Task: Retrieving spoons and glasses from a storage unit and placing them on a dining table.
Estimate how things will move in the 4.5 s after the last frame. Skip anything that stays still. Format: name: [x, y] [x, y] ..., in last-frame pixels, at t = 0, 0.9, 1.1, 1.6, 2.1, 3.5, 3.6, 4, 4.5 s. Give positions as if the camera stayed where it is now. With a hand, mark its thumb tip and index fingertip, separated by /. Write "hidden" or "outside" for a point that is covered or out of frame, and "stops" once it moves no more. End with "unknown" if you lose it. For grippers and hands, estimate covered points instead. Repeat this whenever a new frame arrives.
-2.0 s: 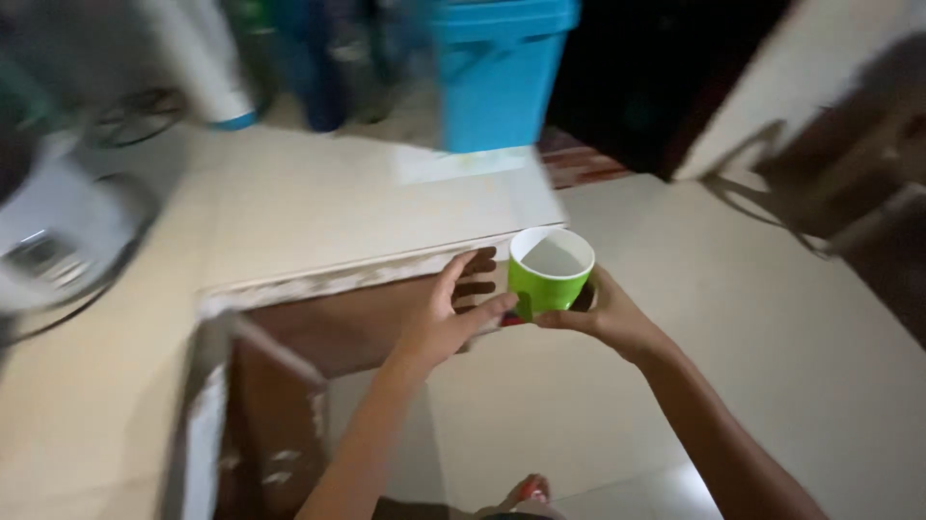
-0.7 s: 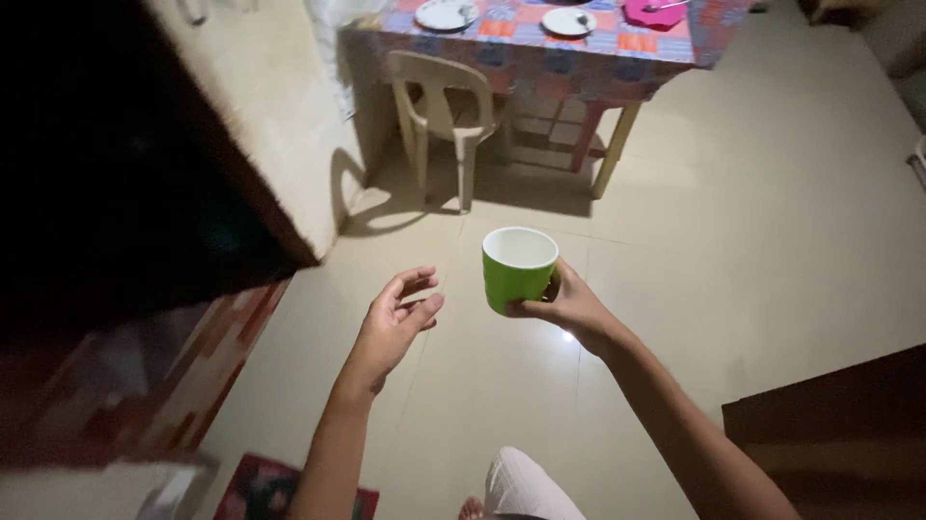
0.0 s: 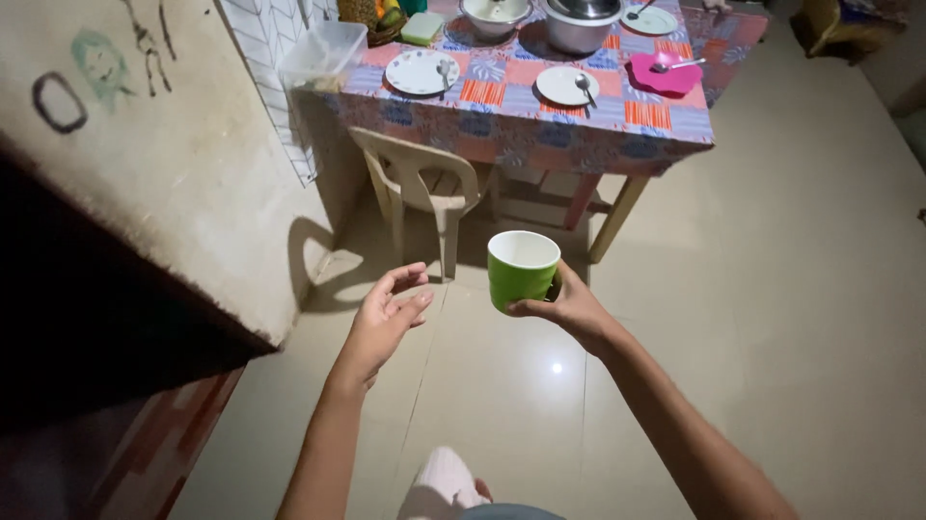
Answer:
green cup with white inside: [522, 270] [480, 93] [482, 69] [478, 55] [470, 65] [449, 36] stops
left hand: [427, 294]/[421, 269] [392, 124]/[393, 116] [393, 99]/[394, 96] [400, 78]/[401, 78] [406, 72]/[406, 73] [419, 63]/[422, 65] [425, 66]/[428, 66] [465, 82]/[471, 84] [557, 175]/[572, 179]
right hand: [512, 310]/[523, 255] [471, 127]/[490, 108] [473, 105]/[493, 89] [469, 86]/[490, 67] [461, 96]/[479, 77] [494, 105]/[521, 75] [499, 104]/[528, 74] [518, 122]/[562, 89] [566, 255]/[635, 243]

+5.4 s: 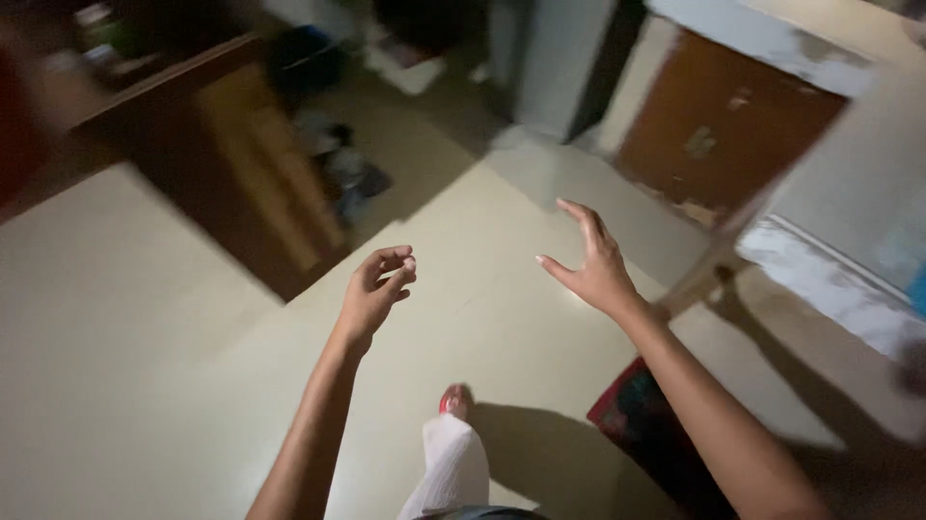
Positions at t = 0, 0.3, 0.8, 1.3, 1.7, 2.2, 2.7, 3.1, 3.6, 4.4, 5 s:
clear drinking glass: hidden hidden hidden hidden hidden outside outside outside [601, 1] outside outside
left hand: [411, 266]/[410, 252] [495, 188]/[496, 181] [530, 161]/[534, 151] [542, 153]/[546, 139] [555, 120]/[563, 112] [562, 90]/[575, 73] [563, 79]/[576, 57] [588, 28]/[600, 7] outside outside [724, 28]/[743, 14]
right hand: [541, 261]/[563, 202] [625, 213]/[662, 160] [639, 193]/[679, 143] [640, 177]/[677, 128] [649, 164]/[679, 111] [639, 127]/[664, 79] [636, 108]/[645, 70] [621, 88]/[623, 42] [618, 105]/[622, 62] [641, 16]/outside [714, 45]/[777, 15]

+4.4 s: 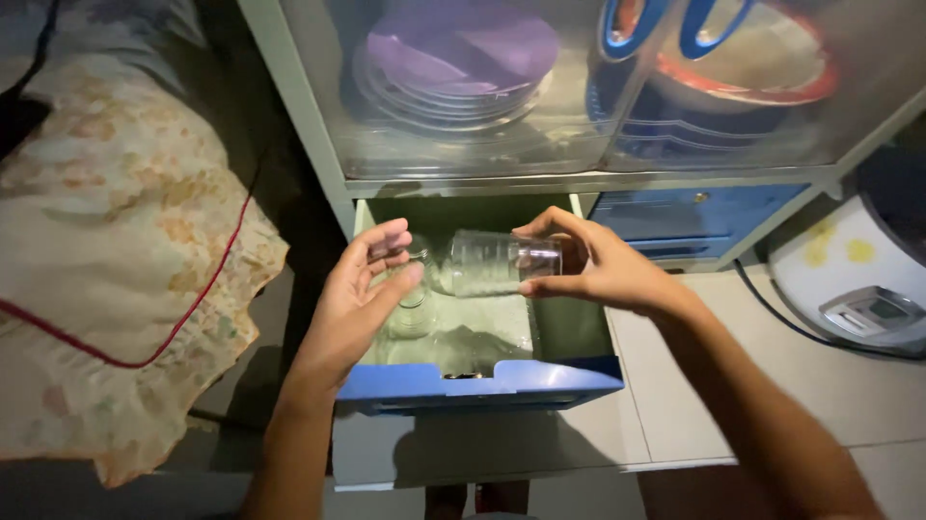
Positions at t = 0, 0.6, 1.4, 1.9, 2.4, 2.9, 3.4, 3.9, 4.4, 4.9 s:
clear drinking glass: [502, 264] [679, 178] [792, 136] outside outside outside hidden hidden hidden hidden
left hand: [417, 277]/[405, 227] [593, 248]/[581, 220] [697, 248]/[692, 210] [868, 352]/[866, 323] outside outside outside unknown
right hand: [527, 291]/[522, 245] [605, 272]/[625, 216] [686, 260]/[712, 209] [833, 370]/[884, 335] outside outside unknown

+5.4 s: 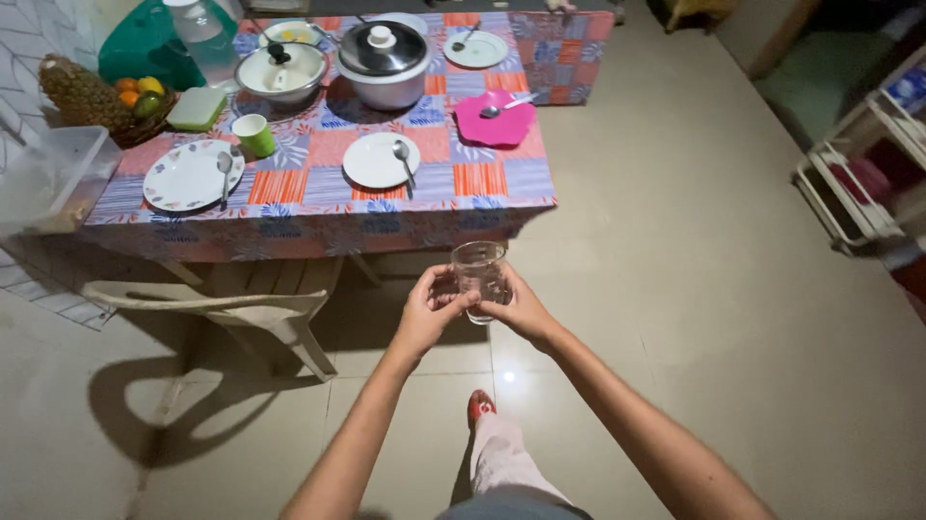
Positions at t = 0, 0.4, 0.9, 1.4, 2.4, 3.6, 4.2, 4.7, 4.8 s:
clear drinking glass: [480, 280] [464, 176] [423, 125] [414, 108] [424, 104] [419, 94] [419, 94] hidden hidden
left hand: [473, 297]/[461, 271] [460, 197]/[446, 181] [421, 153]/[411, 140] [388, 134]/[384, 126] [383, 128]/[380, 129] [383, 129]/[380, 127] [354, 115]/[351, 110] [284, 132]/[276, 126] [268, 144]/[259, 139]
right hand: [474, 305]/[476, 265] [462, 204]/[461, 174] [422, 158]/[423, 136] [410, 144]/[422, 119] [422, 132]/[431, 109] [434, 128]/[446, 93] [418, 93]/[425, 51] [371, 88]/[365, 45] [355, 93]/[346, 49]

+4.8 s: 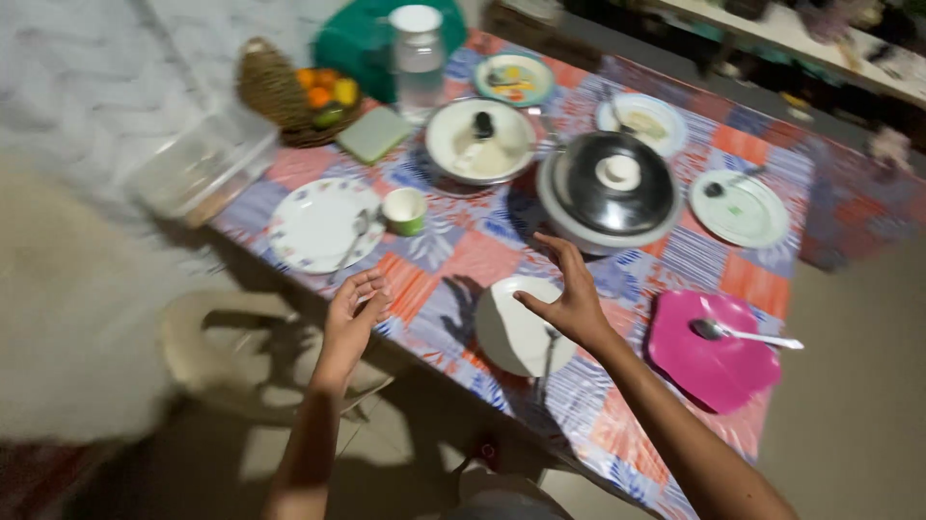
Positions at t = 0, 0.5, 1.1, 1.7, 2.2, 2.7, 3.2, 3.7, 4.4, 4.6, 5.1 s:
left hand: [383, 294]/[379, 275] [159, 473]/[151, 449] outside unknown
right hand: [517, 295]/[538, 235] [321, 382]/[307, 319] outside unknown

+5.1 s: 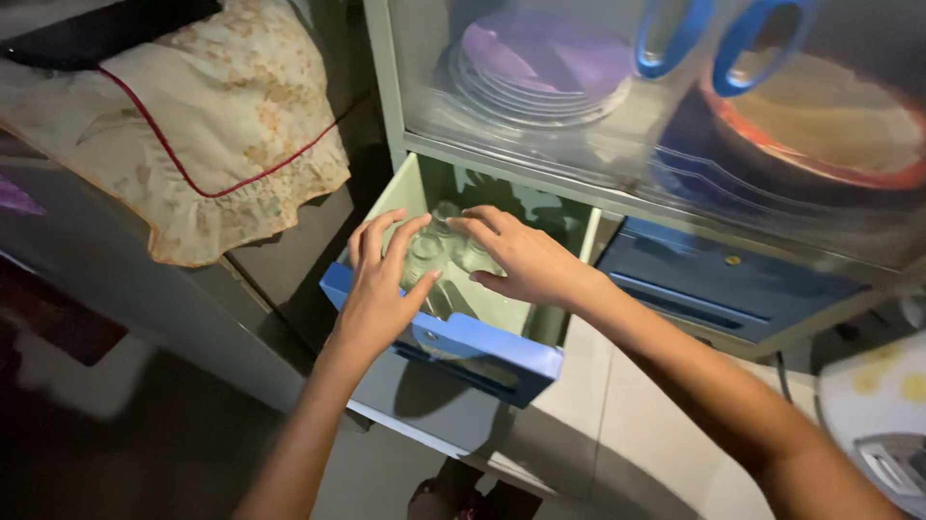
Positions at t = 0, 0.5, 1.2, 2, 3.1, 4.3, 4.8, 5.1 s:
clear drinking glass: [424, 259] [432, 259] [421, 234] [465, 217] [791, 433] outside outside hidden
left hand: [436, 277]/[427, 218] [399, 237]/[402, 191] [380, 218]/[391, 184] [475, 255]/[478, 207] [756, 464]/[810, 403] outside unknown
right hand: [477, 284]/[450, 222] [445, 275]/[426, 227] [438, 258]/[443, 208] [483, 277]/[511, 229] [738, 467]/[807, 439] outside unknown

